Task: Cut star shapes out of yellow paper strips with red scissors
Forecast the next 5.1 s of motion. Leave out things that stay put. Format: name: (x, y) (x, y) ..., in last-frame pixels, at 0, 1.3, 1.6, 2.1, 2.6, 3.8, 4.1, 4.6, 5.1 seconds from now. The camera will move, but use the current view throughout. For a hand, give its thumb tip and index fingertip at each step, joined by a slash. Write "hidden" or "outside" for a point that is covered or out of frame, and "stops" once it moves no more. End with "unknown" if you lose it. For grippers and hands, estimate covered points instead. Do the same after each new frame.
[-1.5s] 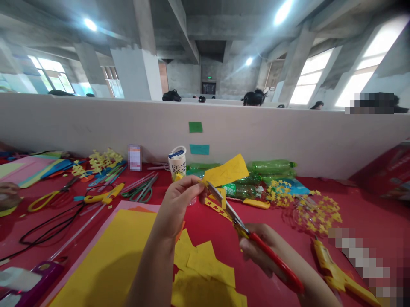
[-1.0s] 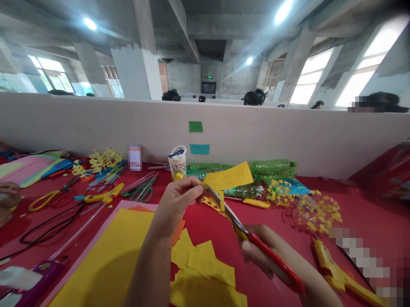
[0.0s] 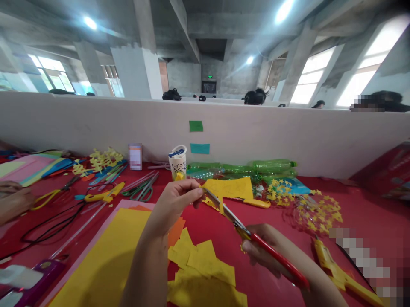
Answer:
red-handled scissors: (249, 235) (247, 235) (246, 236) (246, 237) (246, 239) (244, 241) (242, 239) (266, 222) (292, 204)
yellow paper strip: (226, 188) (218, 168) (217, 168) (217, 168) (218, 172) (211, 179) (209, 181) (218, 177) (253, 215)
left hand: (203, 189)/(202, 199) (204, 186)/(205, 201) (204, 186)/(206, 200) (202, 186)/(202, 190) (202, 190)/(202, 189) (198, 198)/(207, 185) (199, 199)/(208, 186) (211, 201)/(220, 187) (248, 234)/(257, 223)
right hand: (235, 247)/(252, 255) (239, 240)/(252, 260) (234, 239)/(248, 259) (232, 244)/(247, 262) (240, 250)/(254, 262) (231, 251)/(250, 264) (231, 245)/(248, 261) (256, 227)/(266, 247) (279, 201)/(283, 221)

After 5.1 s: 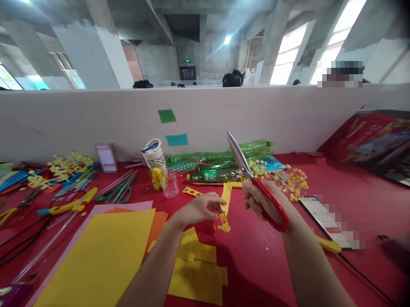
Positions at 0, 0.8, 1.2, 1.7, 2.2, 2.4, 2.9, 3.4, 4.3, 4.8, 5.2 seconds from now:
red-handled scissors: (254, 182) (232, 201) (220, 208) stops
yellow paper strip: (226, 198) (175, 162) (176, 165) (180, 166) (180, 167) (180, 166) (179, 166) (177, 167) (171, 168) (171, 168) (173, 166)
small yellow paper star: (222, 217) (213, 225) stops
left hand: (222, 216)/(230, 205) (178, 172)/(173, 166) (176, 171)/(168, 166) (177, 174)/(172, 169) (177, 175)/(172, 169) (176, 175)/(171, 170) (177, 175)/(171, 170) (175, 176)/(177, 183) (177, 174)/(181, 183) (177, 174)/(180, 183) (175, 173)/(179, 180)
right hand: (242, 181)/(248, 199) (220, 215)/(237, 216) (208, 220)/(228, 225) (208, 215)/(224, 229) (206, 214)/(223, 229) (204, 216)/(224, 229) (206, 214)/(224, 228) (208, 214)/(225, 227) (206, 212)/(217, 232) (204, 213)/(218, 232) (205, 213)/(222, 230)

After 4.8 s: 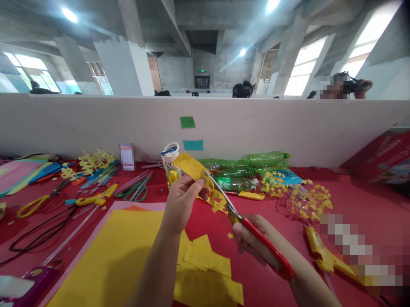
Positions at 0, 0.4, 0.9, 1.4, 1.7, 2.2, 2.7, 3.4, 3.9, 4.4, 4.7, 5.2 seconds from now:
red-handled scissors: (241, 219) (244, 220) (242, 217) (242, 220) (241, 222) (246, 225) (244, 216) (242, 225) stops
yellow paper strip: (198, 173) (201, 171) (204, 167) (203, 164) (200, 165) (207, 172) (213, 161) (202, 172) stops
left hand: (204, 179)/(206, 189) (202, 178)/(205, 185) (194, 175)/(198, 184) (206, 175)/(208, 182) (197, 176)/(199, 180) (196, 184)/(199, 187) (212, 188)/(217, 205) (195, 174)/(194, 189) (193, 180)/(194, 195) stops
right hand: (231, 221)/(241, 243) (232, 222)/(246, 242) (228, 220)/(243, 237) (229, 220)/(241, 238) (230, 226)/(242, 243) (237, 234)/(250, 245) (231, 218)/(243, 237) (227, 229)/(242, 246) (234, 237)/(248, 248) (233, 231)/(245, 249) stops

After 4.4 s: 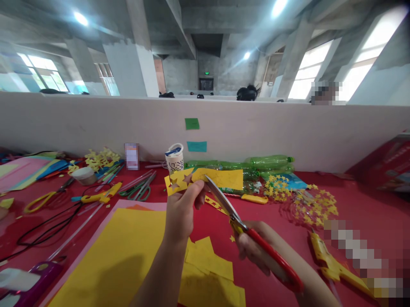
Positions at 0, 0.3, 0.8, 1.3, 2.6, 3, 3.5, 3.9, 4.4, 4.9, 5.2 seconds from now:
left hand: (200, 181)/(199, 197) (200, 181)/(200, 197) (200, 182)/(201, 195) (198, 180)/(195, 194) (209, 182)/(208, 190) (209, 182)/(207, 192) (202, 179)/(201, 188) (202, 178)/(205, 184) (198, 178)/(198, 188) (200, 180)/(205, 180) (201, 181)/(206, 180)
right hand: (239, 234)/(249, 252) (237, 233)/(246, 252) (236, 234)/(247, 251) (241, 234)/(249, 251) (236, 234)/(239, 254) (235, 230)/(237, 255) (233, 229)/(240, 250) (227, 230)/(236, 251) (231, 237)/(245, 249) (235, 237)/(249, 248) (236, 235)/(249, 250)

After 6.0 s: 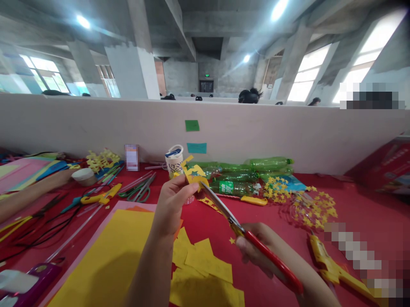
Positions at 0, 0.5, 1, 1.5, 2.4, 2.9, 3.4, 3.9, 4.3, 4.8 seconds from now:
yellow paper strip: (199, 178) (208, 181) (208, 181) (198, 176) (205, 173) (206, 174) (211, 177) (210, 177) (203, 177) (204, 177)
left hand: (198, 183)/(203, 179) (204, 184)/(207, 193) (204, 185)/(207, 194) (198, 181)/(202, 183) (199, 181)/(201, 187) (200, 182)/(203, 187) (200, 186)/(201, 193) (199, 186)/(199, 195) (200, 184)/(203, 195) (201, 184)/(203, 195)
right hand: (234, 238)/(249, 256) (236, 238)/(244, 257) (232, 231)/(240, 255) (235, 234)/(245, 254) (237, 241)/(250, 253) (239, 236)/(249, 253) (237, 240)/(252, 258) (237, 240)/(252, 255) (236, 238)/(249, 252) (233, 234)/(238, 258)

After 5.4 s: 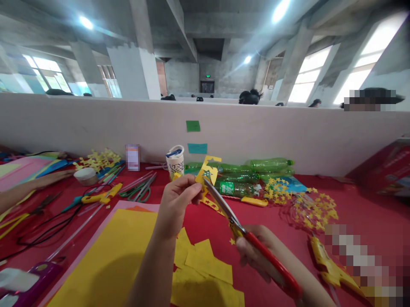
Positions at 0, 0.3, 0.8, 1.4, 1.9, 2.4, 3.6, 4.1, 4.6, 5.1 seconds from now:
red-handled scissors: (244, 233) (241, 233) (244, 232) (246, 235) (246, 236) (246, 237) (243, 238) (242, 238) (248, 219) (267, 203)
yellow paper strip: (206, 176) (208, 175) (210, 179) (213, 188) (211, 191) (209, 191) (216, 185) (215, 185) (215, 183) (246, 199)
left hand: (199, 184)/(200, 192) (199, 181)/(200, 189) (200, 182)/(202, 187) (200, 188)/(203, 191) (198, 190)/(199, 195) (197, 191)/(197, 198) (200, 189)/(199, 198) (199, 189)/(197, 198) (209, 188)/(206, 196) (231, 204)/(233, 208)
right hand: (232, 238)/(247, 256) (226, 239)/(242, 256) (239, 239)/(253, 252) (239, 245)/(253, 257) (235, 243)/(248, 259) (233, 245)/(250, 259) (229, 242)/(247, 260) (226, 245)/(243, 262) (235, 219)/(241, 237) (245, 205)/(251, 220)

